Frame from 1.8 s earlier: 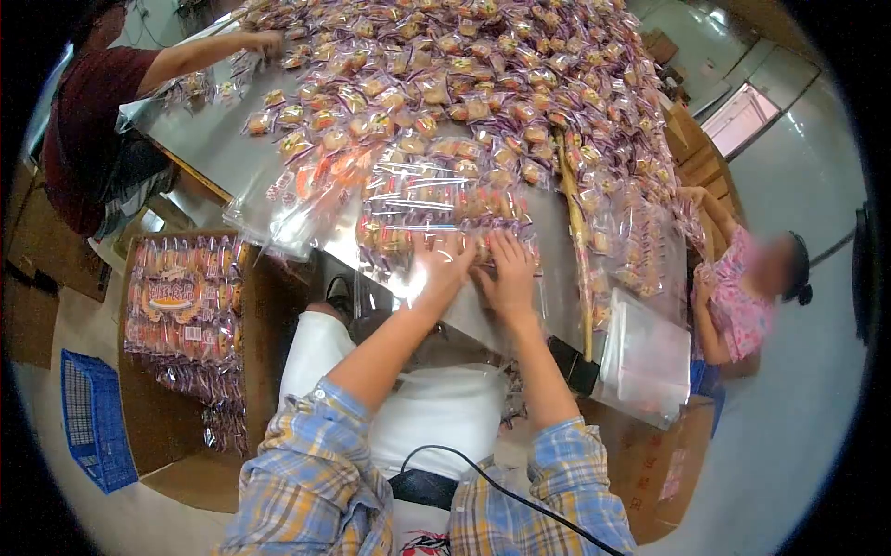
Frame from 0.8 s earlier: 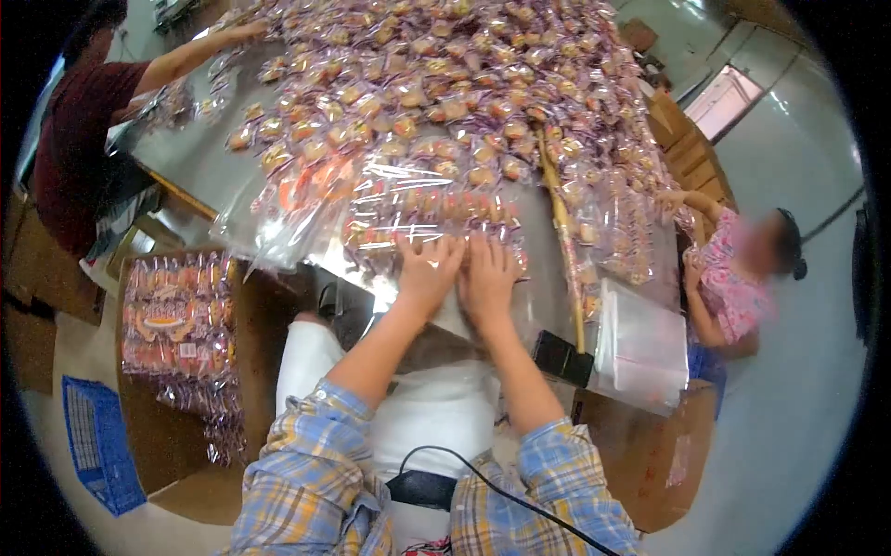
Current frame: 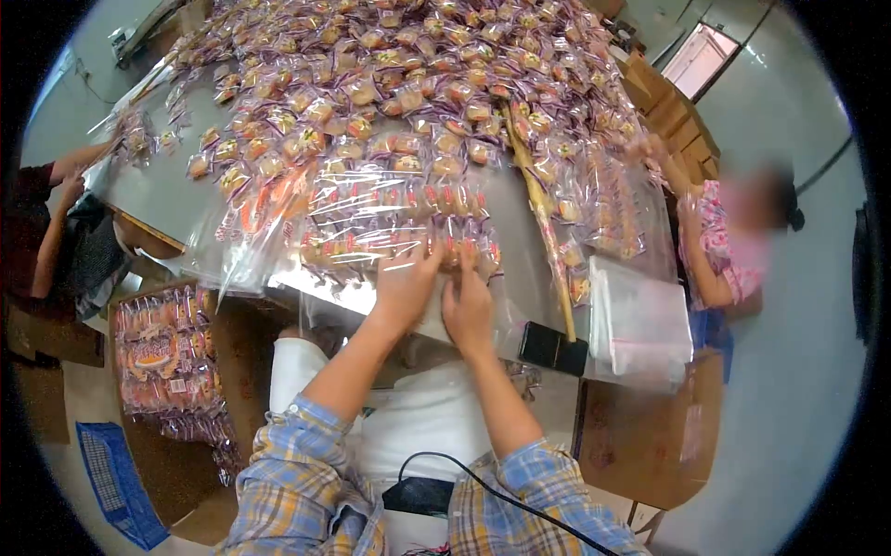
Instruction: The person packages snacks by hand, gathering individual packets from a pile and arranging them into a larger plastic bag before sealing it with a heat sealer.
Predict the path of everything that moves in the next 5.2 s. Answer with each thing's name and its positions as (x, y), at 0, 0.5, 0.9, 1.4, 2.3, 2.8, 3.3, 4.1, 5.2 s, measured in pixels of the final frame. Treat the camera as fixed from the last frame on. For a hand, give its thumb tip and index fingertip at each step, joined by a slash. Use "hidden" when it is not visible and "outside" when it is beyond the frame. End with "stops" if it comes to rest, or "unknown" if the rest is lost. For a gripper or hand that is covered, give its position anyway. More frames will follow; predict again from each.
left hand: (434, 267)/(438, 241) (451, 267)/(449, 240) (441, 265)/(445, 243) (387, 292)/(375, 264) (389, 280)/(389, 243) (381, 298)/(369, 268) (361, 287)/(298, 268) (340, 267)/(308, 261) (346, 271)/(326, 261)

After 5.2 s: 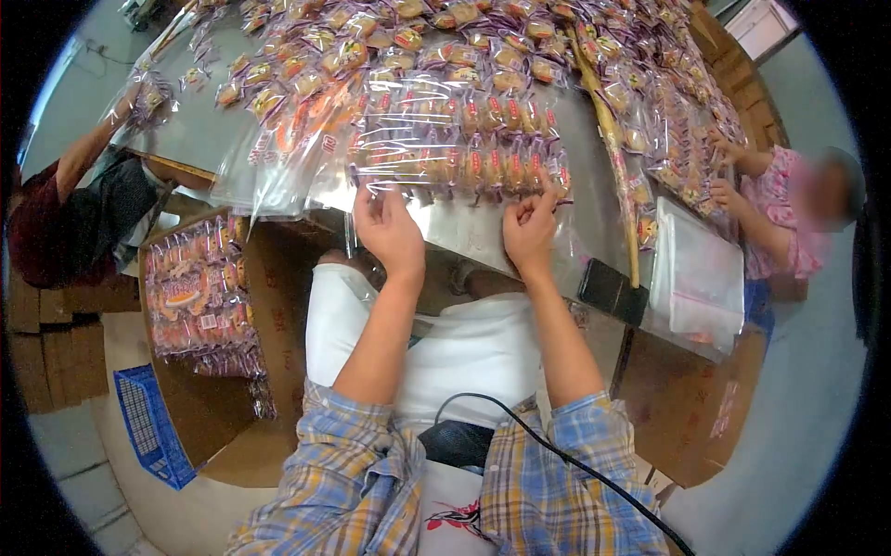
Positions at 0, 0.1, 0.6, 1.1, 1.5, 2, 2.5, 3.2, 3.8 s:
left hand: (393, 188)/(370, 178) (391, 187)/(374, 176) (389, 212)/(377, 169) (376, 204)/(378, 185) (378, 191)/(380, 177) (406, 261)/(410, 216) (374, 235)/(358, 162) (343, 224)/(355, 168) (342, 236)/(348, 181)
right hand: (513, 205)/(542, 168) (514, 206)/(541, 169) (513, 207)/(541, 170) (514, 207)/(539, 170) (515, 207)/(540, 168) (484, 223)/(481, 199) (386, 212)/(373, 183) (382, 195)/(373, 168) (383, 193)/(371, 177)

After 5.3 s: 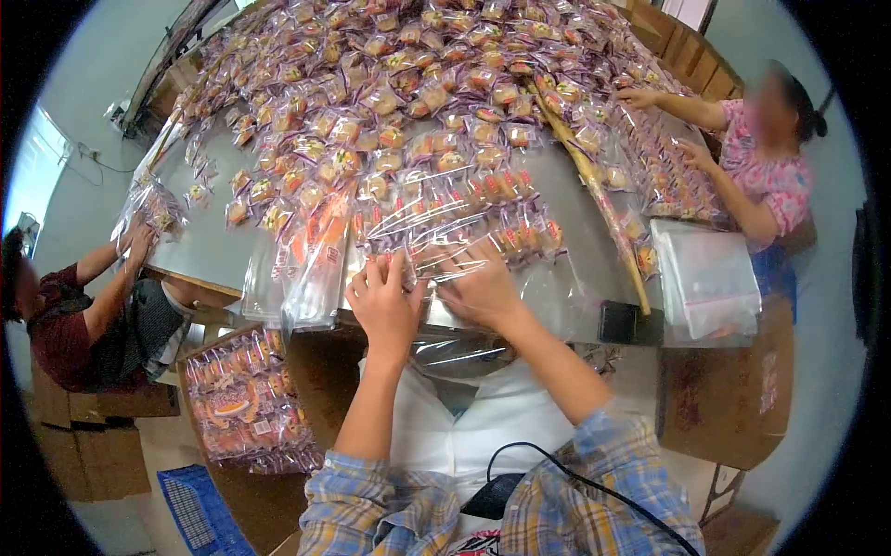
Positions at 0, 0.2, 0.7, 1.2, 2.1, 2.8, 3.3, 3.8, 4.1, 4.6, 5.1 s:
left hand: (419, 282)/(398, 257) (424, 278)/(417, 246) (441, 281)/(432, 256) (450, 279)/(434, 258) (519, 387)/(529, 377) (486, 273)/(488, 247) (485, 267)/(487, 238) (472, 256)/(472, 233) (527, 279)/(540, 239) (554, 258)/(548, 230) (515, 286)/(499, 245)
right hand: (444, 277)/(430, 252) (459, 286)/(449, 250) (467, 266)/(458, 243) (484, 273)/(463, 244) (504, 275)/(501, 236) (508, 256)/(502, 232) (553, 300)/(574, 286) (578, 303)/(576, 292) (564, 294)/(566, 280) (572, 294)/(570, 282) (577, 296)/(576, 285)

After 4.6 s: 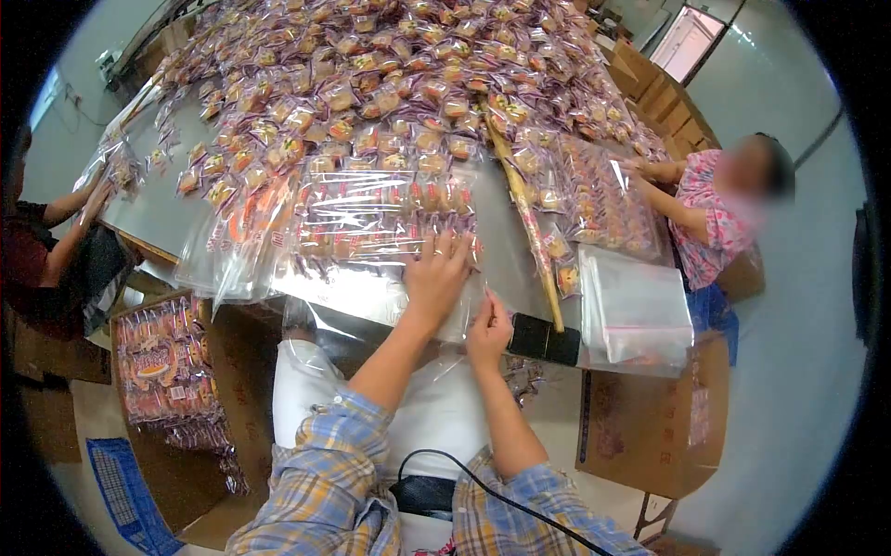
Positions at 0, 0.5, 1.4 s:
clear plastic bag of snack packets: (386, 239) (389, 239) (366, 227)
left hand: (468, 264)/(465, 236) (425, 285)/(414, 243) (394, 268)/(403, 251)
right hand: (483, 301)/(483, 290) (488, 304)/(490, 295) (378, 166)/(418, 126)

